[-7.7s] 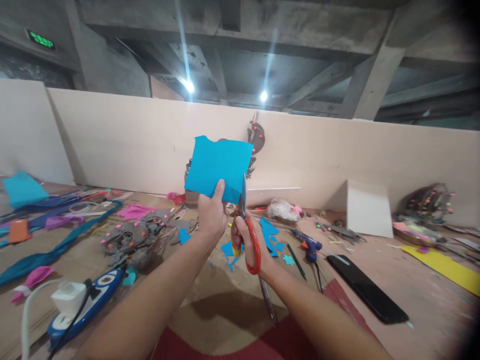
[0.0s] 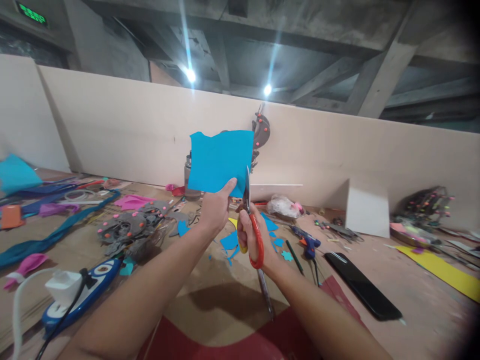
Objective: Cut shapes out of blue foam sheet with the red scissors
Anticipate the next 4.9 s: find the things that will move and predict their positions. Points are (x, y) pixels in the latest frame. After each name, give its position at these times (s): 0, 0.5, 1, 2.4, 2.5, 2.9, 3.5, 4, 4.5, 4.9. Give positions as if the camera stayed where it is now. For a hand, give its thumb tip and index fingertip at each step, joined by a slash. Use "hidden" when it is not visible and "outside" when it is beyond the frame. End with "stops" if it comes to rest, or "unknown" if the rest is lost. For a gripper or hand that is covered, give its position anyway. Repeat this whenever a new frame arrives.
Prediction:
blue foam sheet: (219, 163) (221, 162) (222, 161) (227, 162) (228, 162) (228, 162) (227, 162) (234, 165) stops

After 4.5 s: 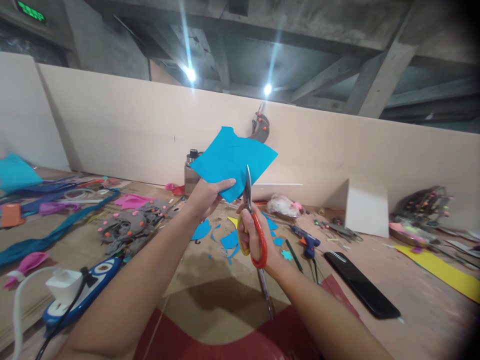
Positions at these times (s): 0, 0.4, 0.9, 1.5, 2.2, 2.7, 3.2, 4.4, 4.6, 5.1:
blue foam sheet: (233, 162) (232, 162) (236, 165) (238, 166) (240, 167) (239, 167) (238, 167) (235, 170) (232, 170) (253, 168)
left hand: (239, 179)/(232, 159) (236, 178)/(232, 161) (236, 184)/(236, 166) (236, 185)/(236, 165) (239, 185)/(238, 164) (237, 186)/(238, 166) (235, 186)/(237, 168) (230, 189)/(232, 169) (227, 189)/(229, 172) (232, 176)/(243, 179)
right hand: (242, 209)/(241, 217) (240, 210)/(238, 218) (241, 210)/(238, 217) (241, 210)/(240, 217) (241, 210)/(242, 219) (241, 210)/(239, 216) (240, 211)/(239, 219) (237, 212)/(237, 221) (234, 214)/(238, 226) (249, 203)/(244, 213)

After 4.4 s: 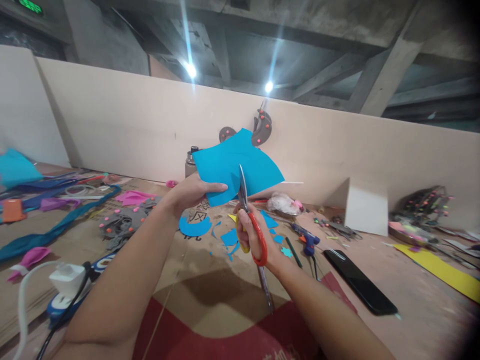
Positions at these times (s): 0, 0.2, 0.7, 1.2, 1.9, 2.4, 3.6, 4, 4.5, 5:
blue foam sheet: (236, 167) (234, 167) (255, 166) (254, 166) (258, 169) (256, 169) (249, 174) (242, 170) (249, 174) (252, 176)
left hand: (231, 186)/(234, 166) (228, 186)/(231, 169) (233, 173)/(244, 176) (244, 178)/(233, 179) (249, 180)/(237, 181) (247, 179)/(236, 179) (246, 183)/(238, 180) (236, 176)/(233, 179) (243, 181)/(239, 185) (246, 183)/(239, 189)
right hand: (238, 209)/(238, 218) (236, 211)/(239, 223) (251, 200)/(245, 210) (246, 204)/(245, 216) (249, 202)/(247, 212) (247, 203)/(247, 213) (243, 206)/(241, 224) (238, 209)/(236, 229) (243, 203)/(244, 219) (246, 204)/(246, 216)

